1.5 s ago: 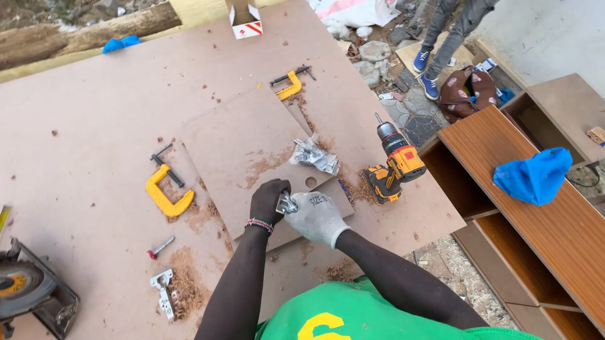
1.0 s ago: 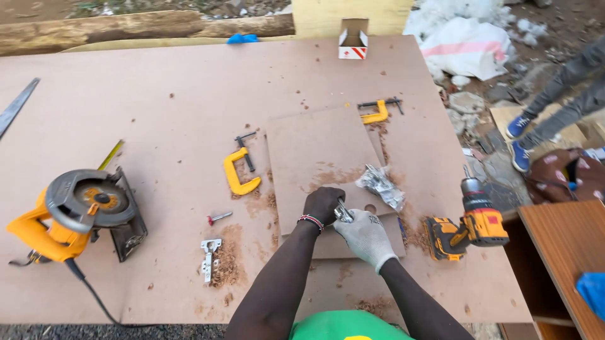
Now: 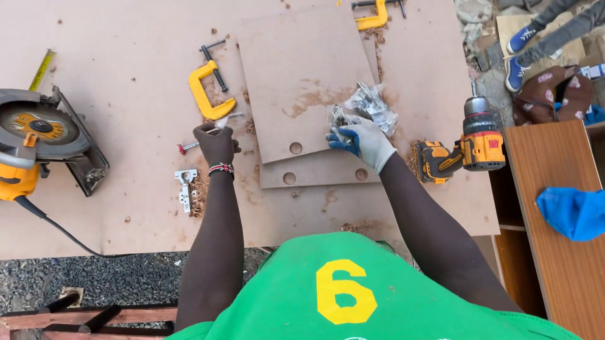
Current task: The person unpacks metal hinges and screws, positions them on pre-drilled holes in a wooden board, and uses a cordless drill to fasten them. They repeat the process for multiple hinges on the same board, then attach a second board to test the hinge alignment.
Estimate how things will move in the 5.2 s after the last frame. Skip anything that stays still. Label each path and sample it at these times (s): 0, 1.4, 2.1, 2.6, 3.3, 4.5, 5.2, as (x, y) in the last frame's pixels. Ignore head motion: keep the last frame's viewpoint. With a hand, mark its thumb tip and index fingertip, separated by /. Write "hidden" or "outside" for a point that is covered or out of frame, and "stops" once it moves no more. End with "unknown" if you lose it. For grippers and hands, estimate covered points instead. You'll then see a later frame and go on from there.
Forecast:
metal cabinet hinge: (364, 99) (369, 99) (367, 82) (315, 86) (335, 93) (341, 140) (354, 113)
clear plastic wrapper: (225, 120) (210, 134) stops
clear plastic outer bag: (373, 108) (401, 145) (453, 132) stops
clear plastic hinge bag: hidden (371, 95) (372, 78) (313, 79) (321, 68) (293, 111) (323, 96)
left hand: (228, 131)/(213, 125) (356, 120)/(362, 98) (362, 74)/(370, 65) (297, 74)/(302, 72) (322, 79)/(315, 89) (262, 87)/(268, 102) (331, 102)/(333, 108)
right hand: (336, 125)/(336, 118) (415, 162)/(426, 144) (399, 160)/(405, 149) (373, 159)/(371, 154) (348, 103)/(348, 107) (351, 146)/(350, 139) (368, 129)/(358, 122)

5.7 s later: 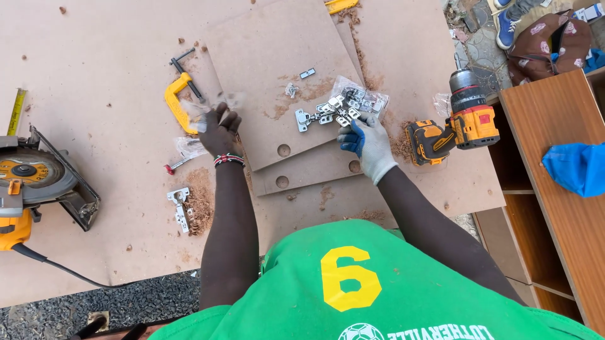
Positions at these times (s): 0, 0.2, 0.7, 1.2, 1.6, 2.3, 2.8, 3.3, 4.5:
metal cabinet hinge: (340, 110) (326, 90) (308, 88) stops
metal cabinet hinge: (367, 100) (367, 100) (352, 96) (379, 129) (396, 166) (408, 206) (373, 175) (368, 130) (339, 92)
clear plastic hinge bag: (213, 111) (205, 121) stops
clear plastic hinge bag: (362, 96) (362, 96) (346, 91) (375, 109) (398, 149) (400, 201) (367, 169) (369, 105) (361, 83)
torn clear plastic strip: hidden hidden hidden hidden hidden hidden hidden (357, 172) (238, 177)
left hand: (211, 110)/(212, 110) (221, 108)/(223, 110) (266, 114)/(267, 114) (365, 110)/(359, 126) (386, 145)/(370, 152) (389, 196)/(363, 206) (369, 177)/(346, 192) (348, 203)/(343, 208) (309, 142)/(294, 139)
right hand: (353, 118)/(354, 116) (337, 97)/(334, 90) (356, 107)/(366, 92) (377, 131)/(383, 134) (373, 156)/(364, 158) (399, 211)/(392, 203) (368, 169)/(363, 171) (369, 109)/(364, 116) (370, 76)/(366, 76)

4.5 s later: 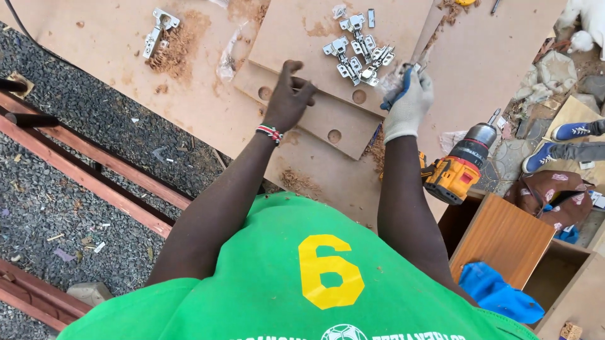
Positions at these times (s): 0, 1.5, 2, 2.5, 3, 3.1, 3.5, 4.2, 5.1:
metal cabinet hinge: (377, 64) (386, 59) (405, 74) (310, 53) outside outside (216, 75) (355, 153) (330, 144)
metal cabinet hinge: (159, 31) (159, 31) (164, 17) outside outside outside (177, 21) (260, 94) (263, 94)
clear plastic hinge bag: (402, 77) (459, 17) (459, 17) (459, 17) (459, 17) (459, 17) (459, 17) hidden hidden
left hand: (314, 81)/(305, 68) (190, 60)/(186, 59) (159, 35)/(164, 26) outside outside (151, 3)/outside (201, 44)/(214, 9) (265, 105)/(268, 82) (263, 110)/(267, 96)
right hand: (413, 74)/(410, 71) (378, 84)/(371, 72) (399, 75)/(410, 61) (313, 58)/(324, 54) (207, 18)/(196, 10) (213, 13)/(213, 8) (220, 81)/(208, 68) (339, 158)/(363, 146) (315, 156)/(332, 133)

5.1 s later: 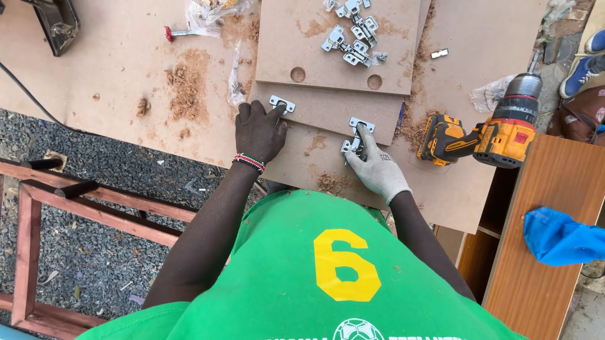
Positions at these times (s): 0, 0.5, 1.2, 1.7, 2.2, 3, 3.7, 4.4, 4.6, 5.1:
metal cabinet hinge: (280, 110) (280, 126) stops
wooden board with two holes: (338, 28) (339, 21) (333, 47) (333, 50) (331, 55) (339, 49) stops
small packet of screws: (378, 58) (378, 58) (378, 58) (378, 58) (378, 58) (378, 58) (398, 95) (351, 132) (351, 139) (373, 122)
left hand: (283, 125)/(283, 110) (279, 103)/(287, 79) (279, 105)/(283, 90) (286, 110)/(286, 101) (297, 121)/(288, 103) (331, 96)/(327, 83) (385, 95)/(388, 87) (348, 133)/(344, 136) (352, 140)/(347, 146) (374, 115)/(364, 128)
right hand: (347, 156)/(357, 126) (370, 114)/(379, 85) (356, 137)/(359, 115) (350, 141)/(362, 115) (344, 146)/(364, 118) (387, 152)/(388, 140) (393, 100)/(396, 86) (352, 127)/(350, 123) (354, 139)/(351, 133) (371, 123)/(374, 119)

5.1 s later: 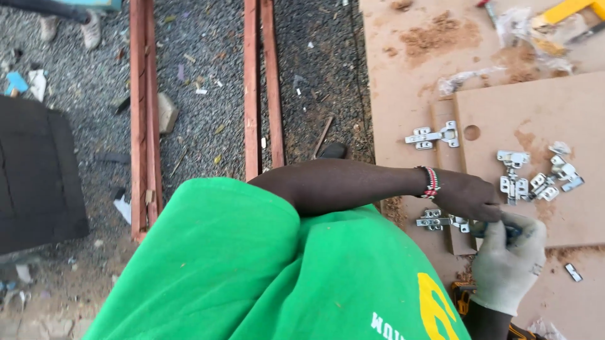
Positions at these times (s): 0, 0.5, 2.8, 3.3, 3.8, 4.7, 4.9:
small packet of screws: (503, 219) (503, 211) (525, 216) (524, 217) (522, 217) (518, 210) (527, 211)
left hand: (505, 219)/(477, 214) (500, 209)/(475, 211) (521, 219)/(523, 216) (526, 221)/(523, 215) (524, 221)/(519, 216) (527, 208)/(533, 205) (534, 207)/(540, 201)

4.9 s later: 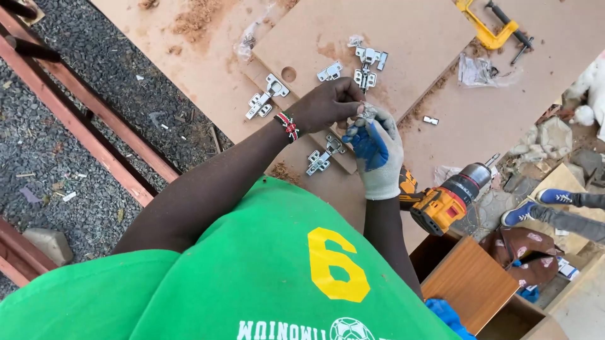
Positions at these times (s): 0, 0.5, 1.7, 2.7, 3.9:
small packet of screws: (365, 112) (363, 112) (366, 117) (363, 127) (357, 25)
left hand: (363, 108)/(365, 100) (364, 102)/(366, 99) (368, 107)/(373, 104) (366, 117)/(368, 113) (370, 73)/(391, 90)
right hand: (371, 119)/(369, 110) (371, 116)/(368, 111) (375, 118)/(371, 113) (371, 120)/(369, 115) (403, 109)/(394, 80)

